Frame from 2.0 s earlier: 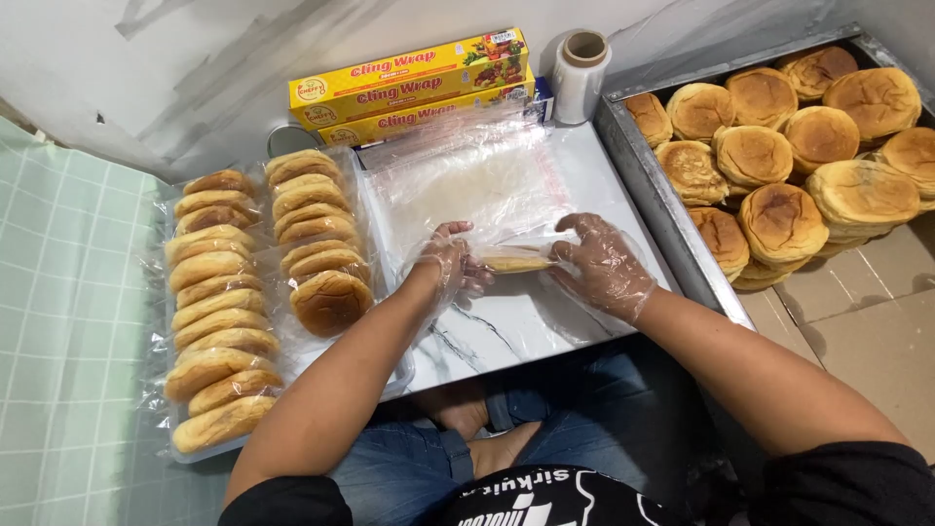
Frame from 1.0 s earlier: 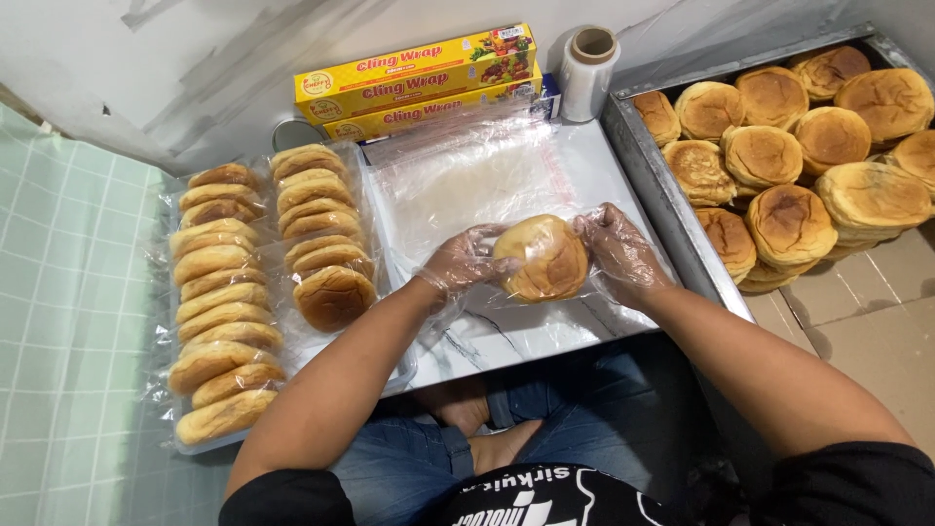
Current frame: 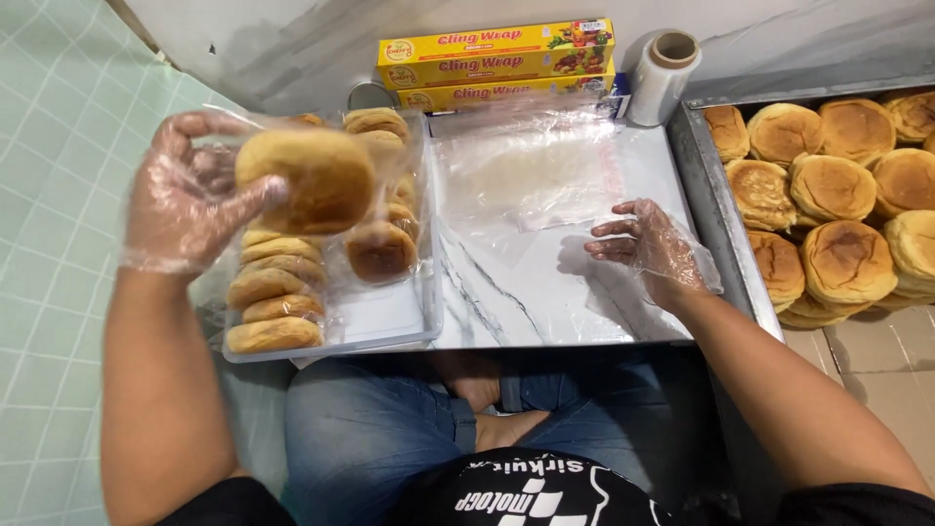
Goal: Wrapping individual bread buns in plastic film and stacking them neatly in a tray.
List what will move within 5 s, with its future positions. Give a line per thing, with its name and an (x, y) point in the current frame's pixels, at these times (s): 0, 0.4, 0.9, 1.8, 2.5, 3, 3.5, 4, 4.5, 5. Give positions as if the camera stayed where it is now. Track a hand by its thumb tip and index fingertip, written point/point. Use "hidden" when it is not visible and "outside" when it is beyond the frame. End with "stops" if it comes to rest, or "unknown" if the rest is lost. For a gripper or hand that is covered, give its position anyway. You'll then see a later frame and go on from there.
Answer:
golden bun in clear wrapper: (305, 180) (386, 244) (401, 262) (389, 256) stops
clear plastic bag: hidden hidden hidden hidden hidden (536, 172) (539, 175) (565, 201) (577, 242) (565, 244)
left hand: (278, 187)/(235, 134) (385, 260)/(396, 260) (410, 269)/(411, 253) (411, 301)/(402, 302) (411, 319)/(397, 315) (518, 223)/(515, 185) (505, 218)/(499, 216) (566, 217)/(557, 207) (581, 315)/(598, 248) (535, 196)/(527, 196)
right hand: (642, 204)/(616, 210) (627, 210)/(614, 217) (626, 208)/(609, 218) (618, 210)/(601, 224) (608, 226)/(600, 228) (597, 235)/(594, 236) (597, 237)/(593, 236) (663, 187)/(612, 200) (612, 227)/(617, 192) (618, 222)/(635, 180)

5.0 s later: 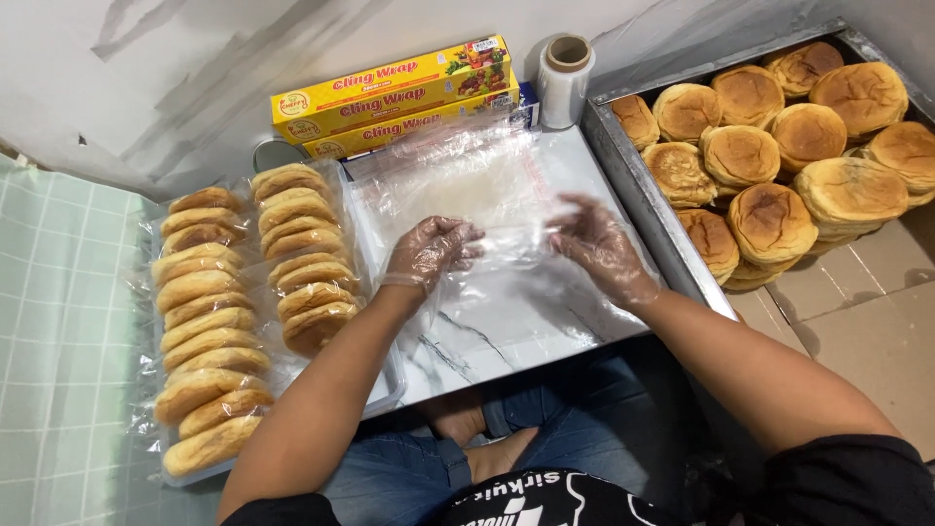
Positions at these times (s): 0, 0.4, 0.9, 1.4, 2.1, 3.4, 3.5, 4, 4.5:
clear plastic bag: (507, 267) (503, 278) (508, 299) (515, 304) (524, 307) (527, 300) (527, 299) (528, 293) (519, 287)
left hand: (466, 226)/(459, 226) (503, 252)/(490, 242) (503, 255)/(499, 251) (508, 262)/(498, 256) (524, 273)/(515, 271) (534, 292)/(532, 288) (536, 282)/(530, 282) (539, 285)/(533, 286) (520, 279)/(538, 280)
right hand: (552, 238)/(559, 191) (518, 285)/(514, 250) (520, 282)/(515, 261) (528, 280)/(526, 262) (517, 311)/(511, 307) (535, 305)/(522, 289) (530, 300)/(516, 287) (531, 293)/(527, 287) (515, 299)/(495, 277)

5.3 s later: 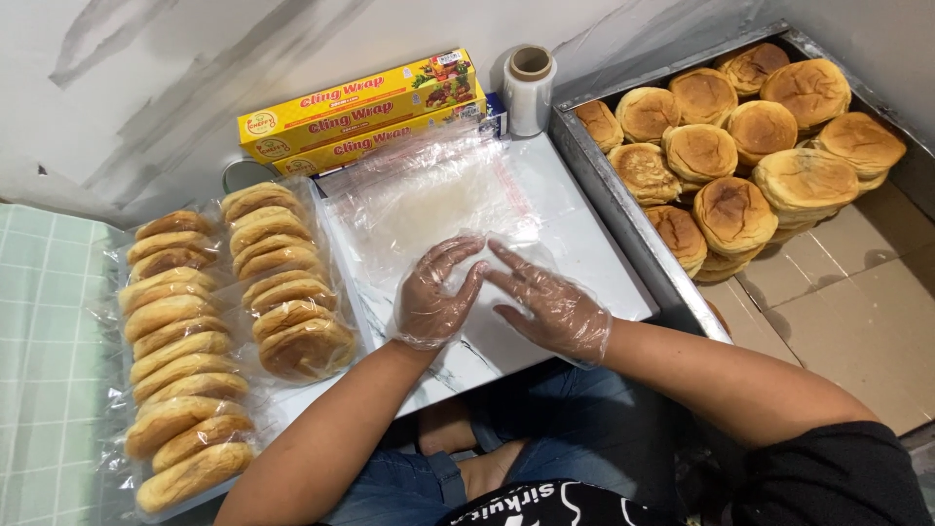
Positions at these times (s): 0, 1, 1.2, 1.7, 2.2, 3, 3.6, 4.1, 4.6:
pale golden round bun: (805, 180) (805, 180) (805, 182) (824, 121) (494, 368) (511, 247) (547, 222) (510, 274) (503, 283)
clear plastic bag: (489, 295) (501, 288) (499, 288) (502, 285) (506, 267) (509, 246) (534, 215) (509, 273) (503, 284)
left hand: (485, 264)/(481, 249) (462, 276)/(473, 241) (462, 276)/(471, 240) (457, 274)/(466, 237) (460, 266)/(461, 227) (495, 310)/(526, 292) (392, 288)/(385, 283) (475, 265)/(468, 240) (487, 261)/(483, 247)
right hand: (499, 305)/(476, 270) (858, 136)/(874, 173) (793, 175)/(849, 199) (828, 117)/(860, 82) (529, 344)/(504, 298) (544, 260)/(536, 216) (586, 215)/(576, 183) (541, 263)/(520, 219) (538, 260)/(524, 231)

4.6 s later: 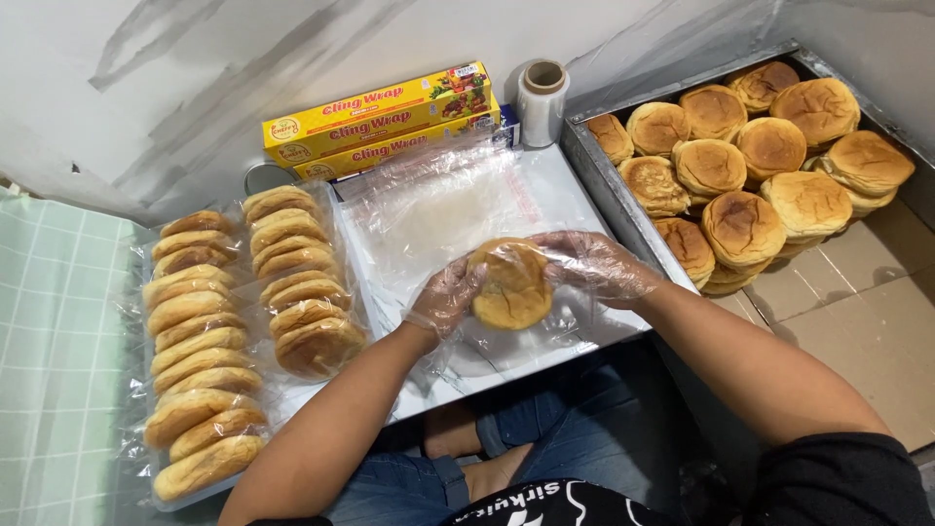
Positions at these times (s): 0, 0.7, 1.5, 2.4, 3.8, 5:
pale golden round bun: (510, 282) (495, 283) (491, 276) (467, 257) (512, 258) (502, 267)
clear plastic bag: (510, 286) (500, 287) (496, 279) (476, 257) (511, 258) (503, 261)
left hand: (494, 263)/(491, 251) (485, 274)/(476, 246) (474, 268)/(465, 247) (435, 246)/(434, 214) (474, 255)/(470, 244) (471, 254)/(456, 253)
right hand: (544, 264)/(532, 236) (531, 276)/(533, 262) (537, 249)/(533, 246) (599, 200)/(584, 186) (530, 256)/(536, 229) (533, 246)/(528, 237)

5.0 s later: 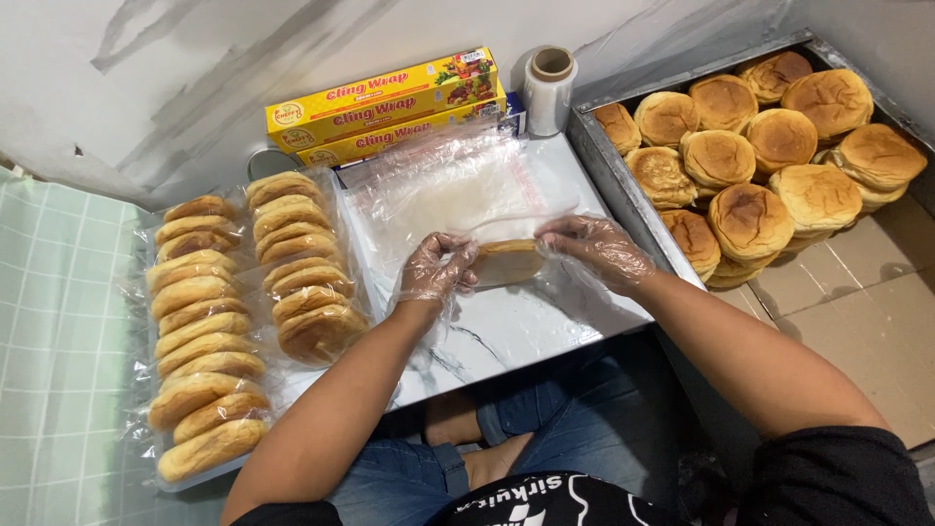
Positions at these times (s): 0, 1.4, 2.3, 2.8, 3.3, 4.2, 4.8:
pale golden round bun: (507, 259) (511, 263) (521, 263) (504, 273) (512, 273) (507, 286) (509, 285)
clear plastic bag: (508, 253) (511, 259) (521, 262) (504, 271) (512, 274) (510, 286) (510, 285)
left hand: (476, 245)/(461, 243) (461, 251)/(449, 240) (486, 274)/(481, 263) (478, 285)/(482, 267) (502, 285)/(503, 263) (506, 287)/(492, 283) (506, 285)/(496, 280)
right hand: (539, 238)/(535, 228) (562, 228)/(570, 243) (566, 239)/(576, 227) (532, 274)/(515, 252) (532, 288)/(524, 262) outside/(597, 510) (592, 480)/(586, 480)

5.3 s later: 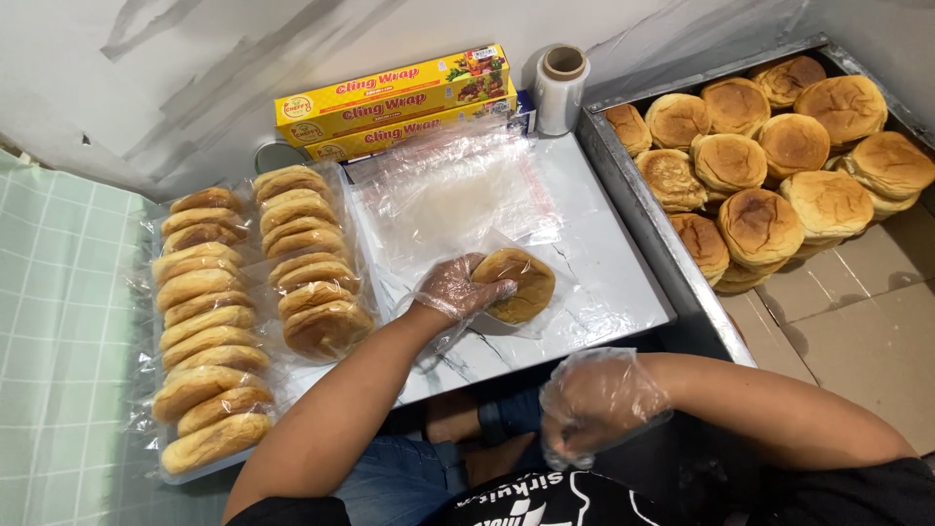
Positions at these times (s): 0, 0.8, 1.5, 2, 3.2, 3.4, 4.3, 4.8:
pale golden round bun: (514, 285) (512, 277) (510, 263) (518, 265) (518, 231) (510, 243) (339, 354) (342, 344)
clear plastic bag: (517, 285) (513, 277) (510, 264) (518, 265) (518, 231) (510, 243) (340, 353) (344, 343)
left hand: (513, 285)/(499, 283) (513, 278)/(497, 263) (505, 259)/(488, 250) (479, 232)/(478, 233) (524, 311)/(517, 234) (524, 256)/(505, 236) (323, 368)/(324, 368) (337, 356)/(320, 322)
right hand: (563, 454)/(559, 452) (555, 264)/(579, 227) (538, 265)/(534, 243) (536, 263)/(536, 247) (546, 258)/(531, 236) (533, 298)/(516, 269) (543, 270)/(529, 249) (543, 261)/(531, 244)

